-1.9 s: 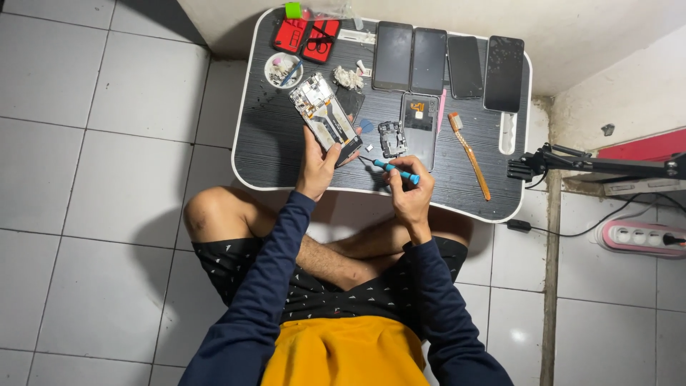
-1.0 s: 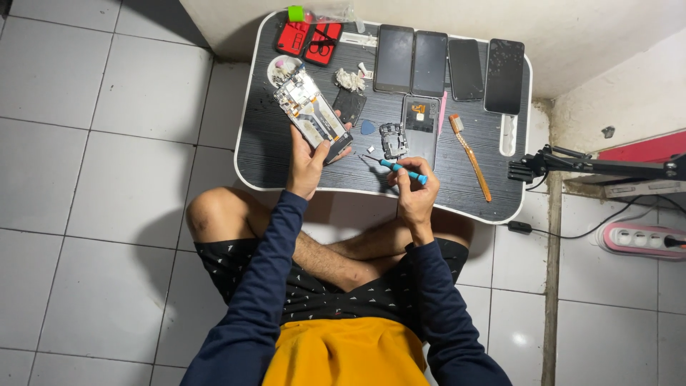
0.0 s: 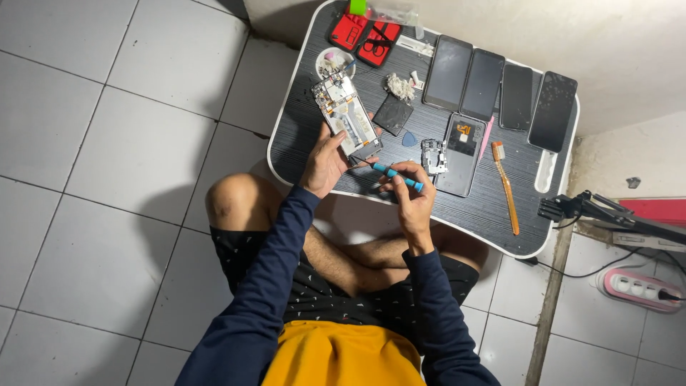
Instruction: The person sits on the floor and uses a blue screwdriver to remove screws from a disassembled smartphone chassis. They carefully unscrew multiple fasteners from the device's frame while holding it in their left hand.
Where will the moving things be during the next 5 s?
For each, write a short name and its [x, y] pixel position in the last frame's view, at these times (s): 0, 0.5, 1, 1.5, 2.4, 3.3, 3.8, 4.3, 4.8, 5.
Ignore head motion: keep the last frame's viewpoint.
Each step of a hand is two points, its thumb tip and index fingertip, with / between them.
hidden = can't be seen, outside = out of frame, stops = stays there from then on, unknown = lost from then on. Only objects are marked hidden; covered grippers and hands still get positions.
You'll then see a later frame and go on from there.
left hand: [345, 132]/[343, 102] [344, 131]/[343, 101] [346, 134]/[343, 100] [350, 149]/[339, 100] [356, 153]/[339, 102] [357, 149]/[335, 100] [356, 151]/[334, 101] [357, 150]/[336, 99] stops

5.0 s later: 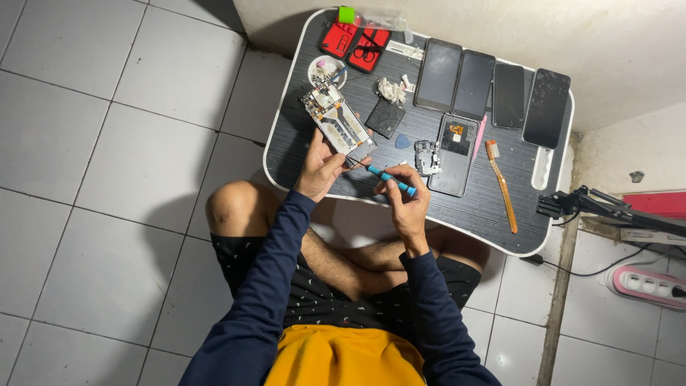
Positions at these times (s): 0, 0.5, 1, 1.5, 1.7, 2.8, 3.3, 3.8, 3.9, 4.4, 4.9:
blue screwdriver: [385, 177] [389, 165] [387, 167] [386, 166] [386, 165] [382, 168] [375, 164] [372, 152] [373, 150] [365, 152] [361, 153]
right hand: [390, 178]/[388, 170] [401, 164]/[395, 161] [396, 167]/[391, 162] [396, 166]/[391, 160] [396, 166]/[391, 160] [386, 166]/[381, 163] [369, 162]/[367, 160] [372, 161]/[368, 136] [367, 151]/[378, 147] [354, 156]/[363, 131] [356, 149]/[374, 144]

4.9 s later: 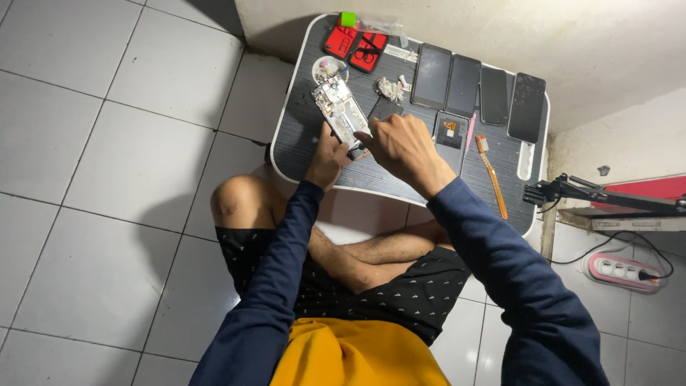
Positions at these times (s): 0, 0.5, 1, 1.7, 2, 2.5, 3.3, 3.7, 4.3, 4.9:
right hand: [364, 139]/[379, 136] [364, 144]/[381, 141] [362, 153]/[359, 133] [369, 154]/[364, 124] [364, 139]/[377, 138] [378, 149]/[378, 141] [376, 151]/[372, 144] [376, 150]/[372, 143] [363, 143]/[374, 138] [361, 150]/[363, 147]

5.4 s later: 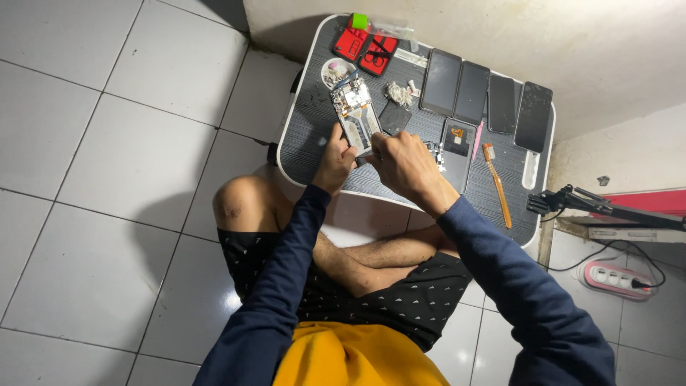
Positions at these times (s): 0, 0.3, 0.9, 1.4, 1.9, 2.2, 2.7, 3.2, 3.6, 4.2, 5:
blue screwdriver: hidden hidden [449, 190] [461, 191] [446, 182] [442, 179] [440, 177] [430, 174] [426, 171] stops
right hand: [373, 160]/[382, 156] [375, 166]/[383, 160] [450, 185]/[449, 185] [458, 190]/[463, 186] [444, 180]/[444, 177] [439, 178]/[440, 175] [437, 177]/[436, 174] [430, 176]/[431, 171] [425, 173]/[427, 169] [421, 170]/[425, 167] [419, 173]/[421, 169]

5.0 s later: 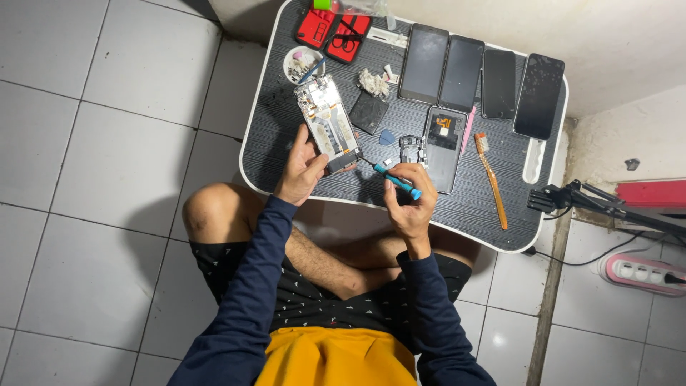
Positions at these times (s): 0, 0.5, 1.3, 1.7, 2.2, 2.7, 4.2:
disassembled smartphone chassis: [328, 124] [326, 124] [325, 124] [325, 124] [326, 123] [328, 118] [330, 109]
blue screwdriver: [391, 177] [390, 179] [388, 179] [387, 180] [386, 180] [401, 174] [402, 167]
left hand: [331, 155]/[309, 114] [331, 153]/[307, 114] [329, 154]/[308, 115] [329, 153]/[305, 117] [331, 155]/[308, 116] [349, 157]/[317, 105] [356, 151]/[320, 98]
right hand: [386, 179]/[389, 174] [385, 180]/[388, 175] [383, 181]/[386, 176] [382, 180]/[385, 175] [383, 182]/[385, 176] [402, 176]/[404, 171] [404, 160]/[399, 163]

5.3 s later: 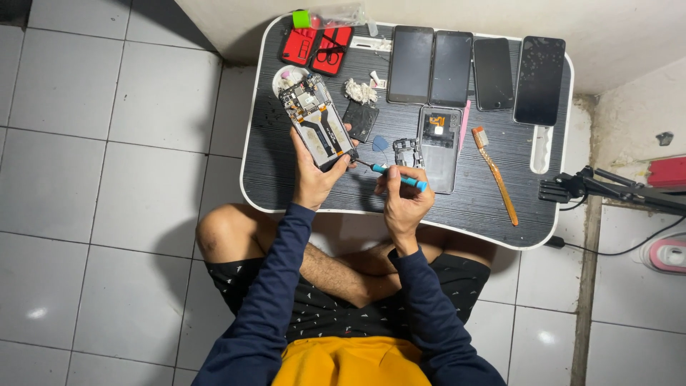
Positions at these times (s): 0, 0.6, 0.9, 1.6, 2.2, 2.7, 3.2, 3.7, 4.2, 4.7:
blue screwdriver: [392, 174] [389, 173] [387, 173] [370, 166] stops
left hand: [349, 158]/[307, 115] [348, 158]/[308, 116] [345, 156]/[306, 115] [327, 142]/[309, 114] [349, 144]/[318, 113] [351, 147]/[319, 116] [334, 145]/[312, 114] [351, 146]/[318, 116] stops
right hand: [392, 167]/[389, 170] [389, 167]/[386, 170] [386, 169]/[385, 169] [368, 178]/[371, 152] [369, 158]/[395, 165] [372, 178]/[375, 154] [377, 175]/[377, 161] [368, 159]/[384, 159] [375, 171]/[378, 159] [366, 174]/[373, 150]

